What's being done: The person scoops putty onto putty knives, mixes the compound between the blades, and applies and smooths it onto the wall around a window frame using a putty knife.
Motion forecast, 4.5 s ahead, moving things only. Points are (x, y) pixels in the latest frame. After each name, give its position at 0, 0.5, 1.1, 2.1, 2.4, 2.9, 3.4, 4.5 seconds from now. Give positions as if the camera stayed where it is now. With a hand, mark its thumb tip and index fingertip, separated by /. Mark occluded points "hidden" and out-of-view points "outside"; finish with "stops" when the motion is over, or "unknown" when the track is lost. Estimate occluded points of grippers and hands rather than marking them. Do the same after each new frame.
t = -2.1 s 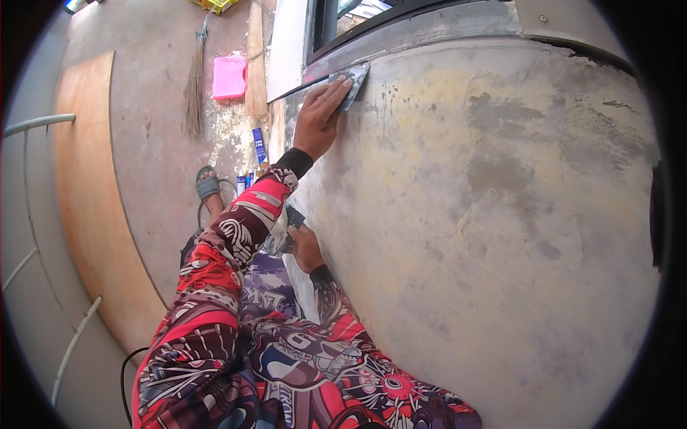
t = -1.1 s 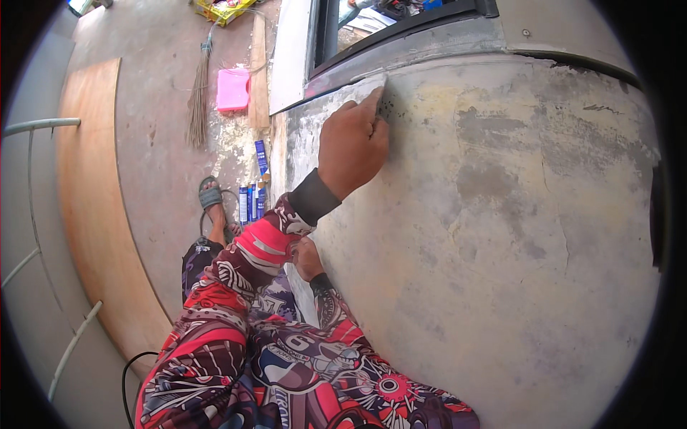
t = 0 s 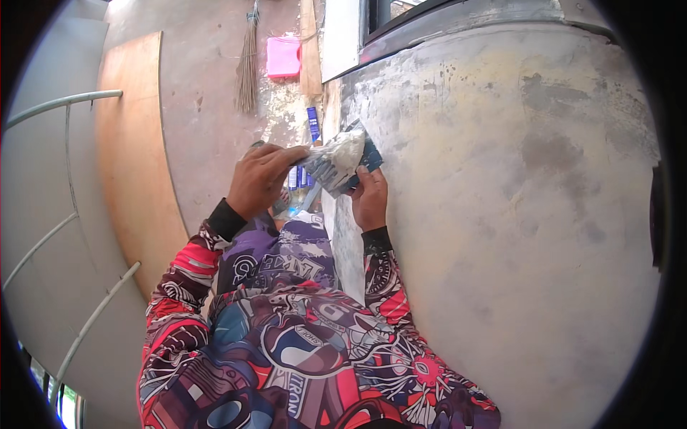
dark blue rectangular putty knife: (318, 160) (313, 185) (312, 178) (395, 54) (399, 53) (366, 51) (401, 37) (385, 55)
dark blue putty knife with putty lump: (348, 157) (347, 160) (345, 162) (348, 168) (352, 162) (338, 166) (344, 173) (338, 177)
left hand: (286, 168)/(302, 151) (302, 203)/(322, 187) (300, 192)/(322, 181) (385, 71)/(395, 52) (392, 69)/(406, 52) (361, 66)/(364, 49) (394, 67)/(404, 42) (377, 71)/(382, 54)
right hand: (360, 167)/(352, 157) (361, 169)/(352, 162) (356, 171)/(349, 168) (356, 169)/(351, 162) (357, 162)/(352, 154) (350, 167)/(343, 160) (345, 168)/(342, 166) (345, 178)/(341, 174)

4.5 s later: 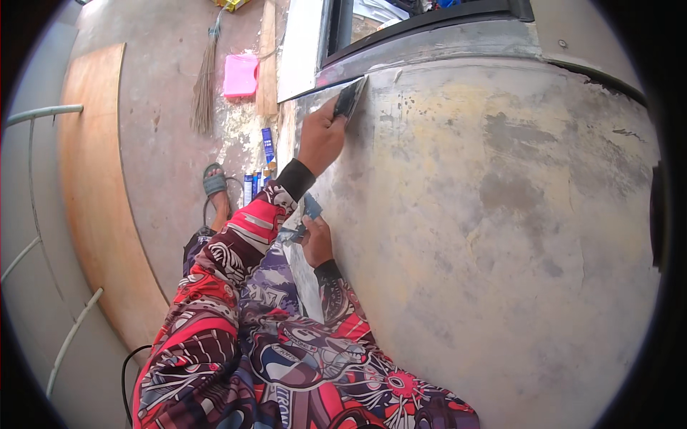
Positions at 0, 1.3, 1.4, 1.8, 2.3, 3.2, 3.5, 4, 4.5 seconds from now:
dark blue rectangular putty knife: (350, 99) (332, 95) (338, 92) (344, 97) (341, 100) (321, 94) (351, 84) (357, 73) (376, 86)
left hand: (341, 117)/(347, 97) (320, 116)/(329, 98) (326, 112)/(335, 95) (338, 115)/(351, 97) (335, 114)/(343, 100) (319, 110)/(320, 92) (344, 92)/(346, 79) (345, 84)/(356, 64) (360, 112)/(379, 88)

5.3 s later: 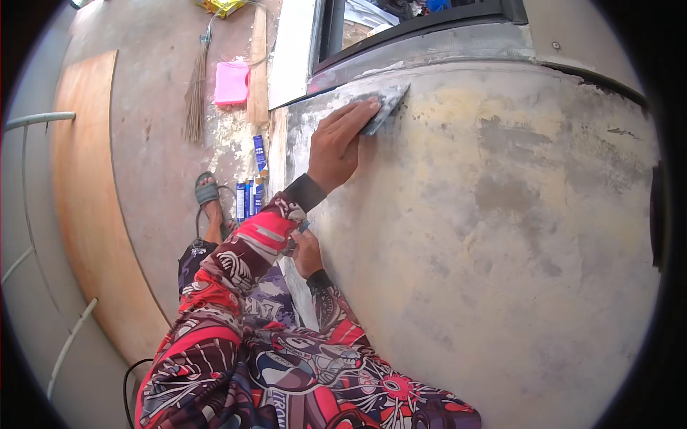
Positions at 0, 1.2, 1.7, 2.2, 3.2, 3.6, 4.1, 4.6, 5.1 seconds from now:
dark blue rectangular putty knife: (381, 107) (372, 111) (367, 99) (374, 109) (411, 122) (329, 132) (529, 143) (410, 148) (454, 258)
dark blue putty knife with putty lump: (296, 234) (300, 231) (296, 231) (299, 235) (290, 247) (286, 252) (302, 263) (315, 263) (307, 283)
left hand: (355, 129)/(377, 106) (348, 132)/(366, 111) (346, 125)/(364, 98) (349, 134)/(367, 110) (375, 145)/(406, 118) (326, 137)/(333, 125) (517, 151)/(522, 134) (406, 160)/(415, 155) (428, 298)/(447, 223)
right hand: (293, 231)/(290, 232) (296, 229)/(295, 231) (294, 228)/(291, 228) (298, 232)/(296, 233) (296, 232)/(293, 233) (303, 254)/(298, 251) (320, 269)/(311, 260) (329, 265)/(320, 257) (321, 289)/(316, 283)

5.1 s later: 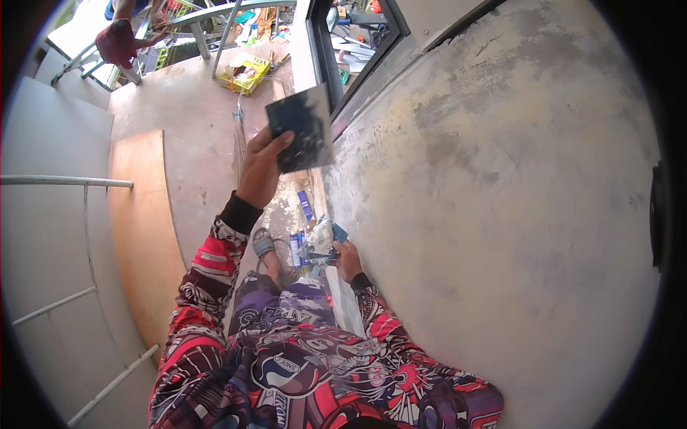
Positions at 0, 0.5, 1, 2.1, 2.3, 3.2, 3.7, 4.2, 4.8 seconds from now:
dark blue rectangular putty knife: (301, 130) (239, 283) (224, 423) (57, 315) (49, 303) (11, 256) (26, 311) (33, 288) (31, 296)
dark blue putty knife with putty lump: (324, 239) (307, 292) (287, 403) (58, 319) (48, 308) (51, 304) (48, 327) (59, 329) (40, 318)
left hand: (289, 135)/(298, 124) (231, 297)/(237, 284) outside/(223, 421) (53, 313)/(56, 308) (46, 301)/(49, 297) unknown
right hand: (335, 242)/(331, 239) (330, 297)/(317, 286) (310, 410)/(298, 399) (71, 344)/(59, 320) (62, 338)/(49, 312) (60, 327)/(59, 320) (57, 348)/(52, 332) (71, 359)/(65, 337) (50, 337)/(40, 321)

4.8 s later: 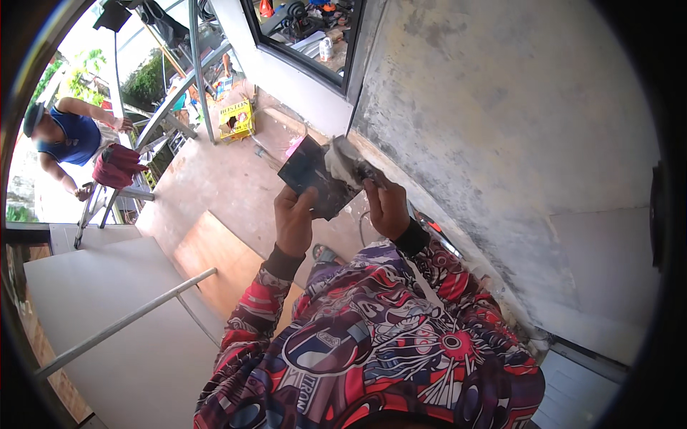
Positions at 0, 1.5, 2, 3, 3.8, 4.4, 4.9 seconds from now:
dark blue rectangular putty knife: (317, 179) (369, 150) (389, 75) (379, 114) (300, 177) (330, 183) (334, 183)
dark blue putty knife with putty lump: (353, 164) (385, 160) (430, 101) (409, 87) (341, 147) (345, 170) (350, 169)
left hand: (314, 189)/(319, 182) (342, 174)/(360, 146) (386, 81)/(384, 84) (377, 129)/(378, 119) (299, 175)/(300, 173) (327, 184)/(328, 182) (331, 185)/(334, 182)
right hand: (363, 187)/(357, 162) (404, 163)/(397, 154) (447, 102)/(437, 94) (424, 87)/(415, 81) (348, 144)/(344, 143) (347, 169)/(346, 168) (354, 168)/(352, 166)

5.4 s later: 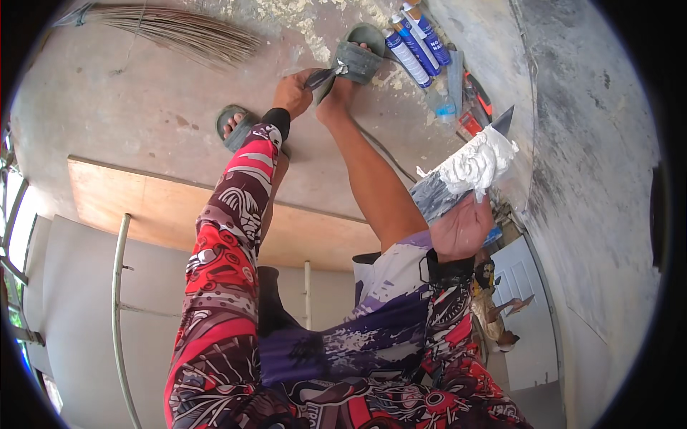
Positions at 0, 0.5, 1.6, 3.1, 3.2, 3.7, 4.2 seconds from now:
dark blue rectangular putty knife: (322, 77) (284, 80) hidden hidden hidden hidden hidden
dark blue putty knife with putty lump: (465, 168) (466, 162) hidden (536, 309) (536, 307) (535, 315) (533, 318)
left hand: (305, 87)/(323, 70) (272, 85)/(283, 66) unknown

